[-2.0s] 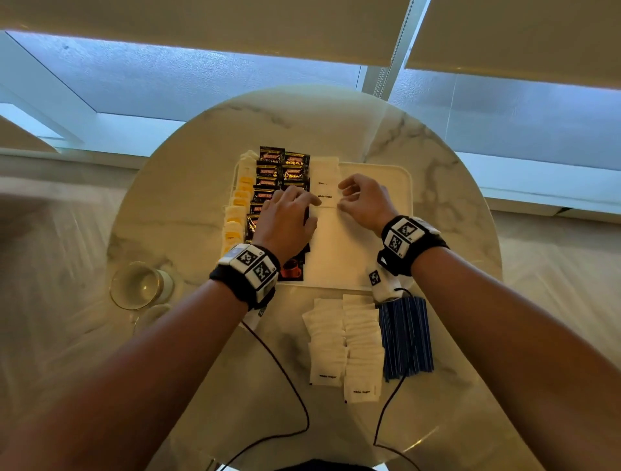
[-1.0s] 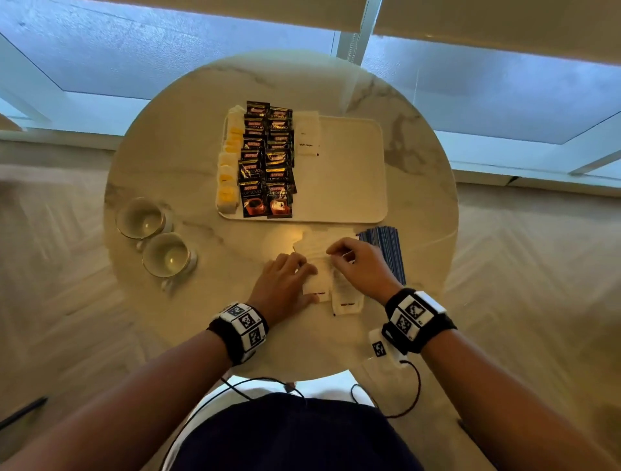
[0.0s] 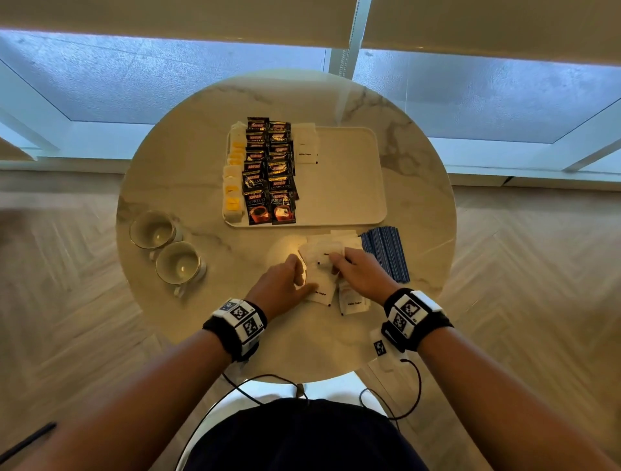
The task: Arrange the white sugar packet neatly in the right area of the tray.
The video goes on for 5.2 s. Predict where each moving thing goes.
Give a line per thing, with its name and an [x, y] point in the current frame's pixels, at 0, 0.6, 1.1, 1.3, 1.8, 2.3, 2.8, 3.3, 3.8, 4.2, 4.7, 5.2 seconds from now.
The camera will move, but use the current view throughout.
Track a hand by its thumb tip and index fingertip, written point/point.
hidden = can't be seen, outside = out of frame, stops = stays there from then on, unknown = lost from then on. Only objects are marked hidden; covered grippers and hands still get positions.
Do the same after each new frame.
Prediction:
white sugar packet: [328, 254] [329, 251] [317, 215] [319, 189] [311, 162] stops
white sugar packet: hidden hidden [318, 288] [318, 288] [318, 288] [318, 288] [318, 288] [308, 282] [334, 252] [333, 251] [321, 233] [314, 176]
left hand: [315, 286]/[301, 277] [306, 284]/[306, 279] [306, 212]/[303, 205] [309, 189]/[304, 182] [306, 170]/[305, 156] [309, 170]/[308, 157] [315, 270]/[305, 263] [298, 274]/[300, 271] [320, 282]/[306, 267] [307, 282]/[298, 272] [313, 246]/[315, 242] [306, 175]/[302, 170]
right hand: [331, 255]/[334, 271] [338, 247]/[333, 242] [323, 221]/[322, 204] [325, 196]/[324, 179] [316, 161]/[315, 149] [317, 157]/[321, 149] [327, 221]/[326, 218] [326, 268]/[324, 261] [337, 252]/[340, 256] [336, 252]/[338, 254] [328, 229]/[319, 230] [321, 181]/[322, 167]

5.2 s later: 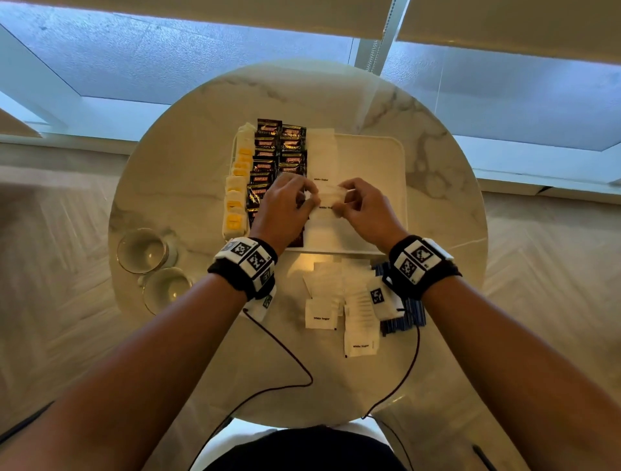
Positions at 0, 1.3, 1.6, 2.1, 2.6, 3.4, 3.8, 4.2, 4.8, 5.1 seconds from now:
white sugar packet: [321, 315] [321, 315] [321, 315] [308, 309] [322, 290] [326, 272] [326, 214] [322, 207] stops
left hand: [318, 200]/[313, 193] [309, 265]/[310, 257] [315, 309]/[309, 302] [294, 302]/[300, 294] [304, 289]/[302, 275] [314, 274]/[313, 269] [316, 210]/[312, 204] [322, 221]/[319, 200] [320, 224]/[321, 211] [321, 289]/[314, 280]
right hand: [335, 206]/[338, 189] [338, 229]/[333, 224] [336, 269]/[331, 265] [324, 309]/[317, 289] [329, 295]/[329, 289] [334, 263]/[324, 264] [332, 220]/[336, 207] [332, 204]/[343, 195] [347, 210]/[345, 207] [353, 243]/[350, 242]

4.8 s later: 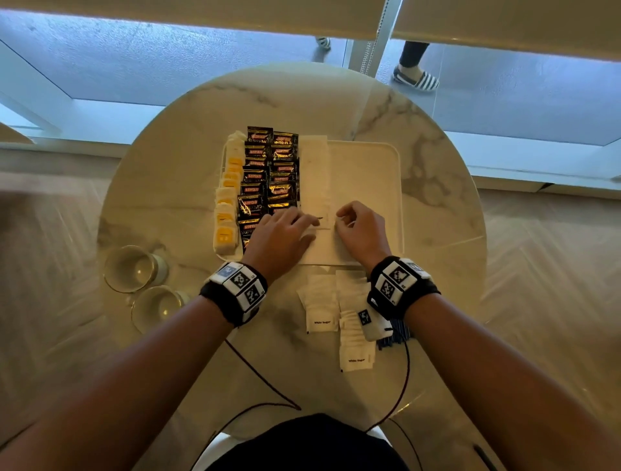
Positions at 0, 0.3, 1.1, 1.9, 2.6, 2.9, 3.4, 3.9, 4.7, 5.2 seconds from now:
white sugar packet: [322, 320] [322, 320] [309, 321] [345, 281] [321, 267] [318, 243] [317, 228] stops
white sugar packet: hidden hidden hidden hidden [321, 308] [321, 308] [321, 308] [321, 308] [324, 310] [330, 287]
left hand: [313, 237]/[314, 223] [314, 306]/[308, 295] [296, 314]/[301, 305] [322, 321]/[306, 308] [312, 285]/[316, 278] [307, 240]/[309, 235] [311, 244]/[310, 222] [314, 252]/[316, 240] [316, 314]/[318, 304] [311, 319]/[308, 283]
right hand: [341, 221]/[339, 218] [347, 257]/[344, 255] [344, 300]/[340, 295] [343, 288]/[338, 297] [331, 270]/[324, 261] [328, 240]/[325, 231] [327, 223]/[333, 215] [331, 230]/[328, 221] [321, 324]/[316, 295] [335, 290]/[330, 289]

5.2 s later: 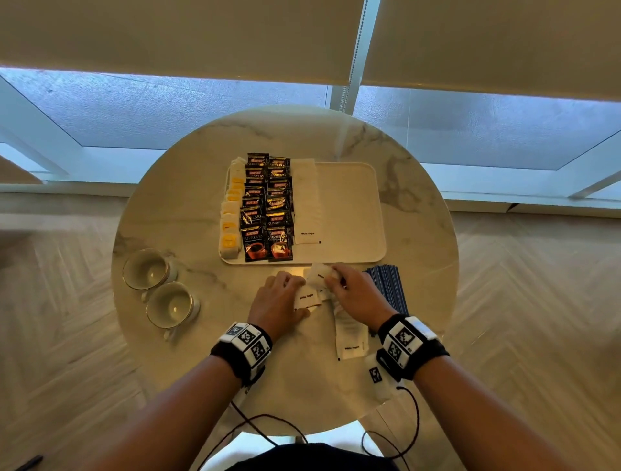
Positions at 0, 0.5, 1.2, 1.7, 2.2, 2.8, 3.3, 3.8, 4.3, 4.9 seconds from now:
white sugar packet: [323, 276] [318, 268] [310, 241] [310, 241] [308, 240] [308, 240] [308, 240] [308, 240] hidden hidden
white sugar packet: hidden hidden [315, 294] [315, 294] [315, 295] [312, 288] [324, 263] [309, 260] [311, 244] [310, 246]
left hand: [308, 312]/[304, 280] [307, 294]/[309, 288] [304, 244]/[303, 229] [302, 246]/[305, 232] [321, 308]/[310, 288] [311, 286]/[306, 286] [304, 292]/[299, 286] [301, 266]/[303, 260] [306, 247]/[305, 235] [312, 256]/[311, 249]
right hand: [328, 277]/[324, 277] [326, 265]/[316, 262] [318, 239]/[319, 228] [317, 247]/[317, 235] [327, 257]/[323, 251] [319, 289]/[316, 286] [333, 264]/[329, 271] [317, 259]/[308, 257] [323, 243]/[321, 236] [324, 243]/[323, 235]

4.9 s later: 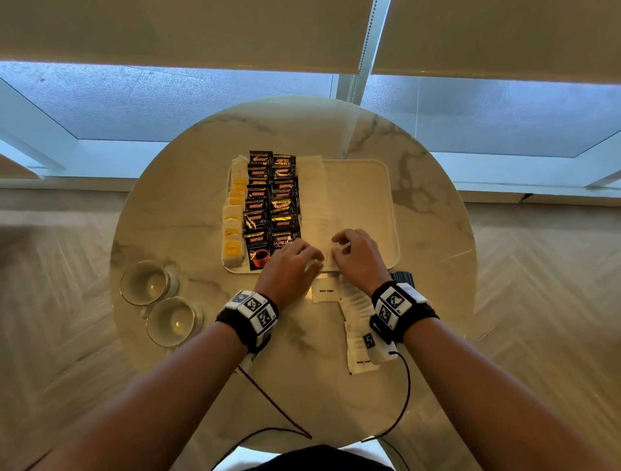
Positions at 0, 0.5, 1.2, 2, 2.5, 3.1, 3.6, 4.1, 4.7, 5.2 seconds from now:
white sugar packet: [326, 289] [321, 296] [319, 253] stops
white sugar packet: [363, 361] [363, 361] [363, 361] [363, 361] [363, 361] [351, 346] [375, 316] [370, 309] [357, 253] [345, 173]
left hand: [321, 266]/[320, 257] [321, 310]/[317, 293] [307, 248]/[311, 243] [314, 270]/[316, 262] [370, 363]/[342, 340] [346, 342]/[347, 337] [365, 363]/[341, 336] [343, 346]/[343, 337] [346, 251]/[344, 245] [337, 181]/[332, 172]
right hand: [334, 250]/[333, 241] [338, 285]/[335, 280] [323, 256]/[324, 253] [337, 267]/[332, 262] [377, 330]/[372, 323] [356, 349]/[355, 324] [383, 318]/[376, 316] [379, 309]/[372, 301] [364, 255]/[363, 246] [356, 176]/[355, 169]

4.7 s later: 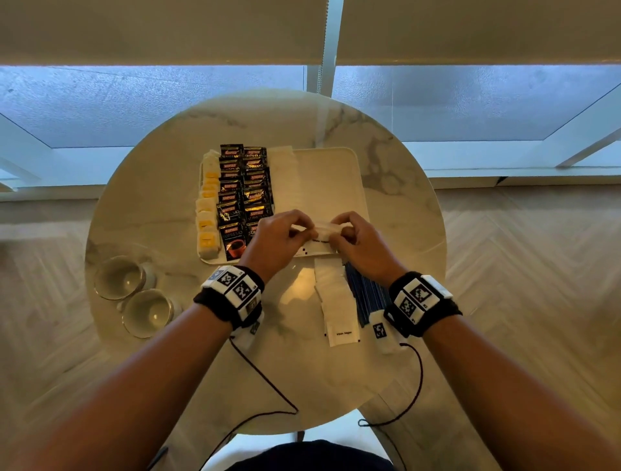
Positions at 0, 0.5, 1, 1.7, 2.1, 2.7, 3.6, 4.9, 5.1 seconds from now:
white sugar packet: [325, 234] [312, 162] [309, 157] stops
white sugar packet: [343, 331] [343, 331] [343, 331] [343, 331] [343, 331] [332, 318] [353, 288] [311, 164] [310, 164]
left hand: [314, 232]/[312, 226] [304, 168]/[299, 159] [300, 163]/[305, 156] [304, 193]/[306, 186] [340, 316]/[319, 305] [323, 316]/[322, 309] [321, 326]/[323, 316] [305, 166]/[304, 156] [304, 168]/[303, 158]
right hand: [332, 236]/[330, 227] [323, 162]/[322, 155] [314, 152]/[313, 144] [330, 173]/[328, 172] [345, 262]/[343, 261] [345, 315]/[342, 294] [358, 292]/[351, 285] [318, 164]/[316, 153] [314, 163]/[317, 149]

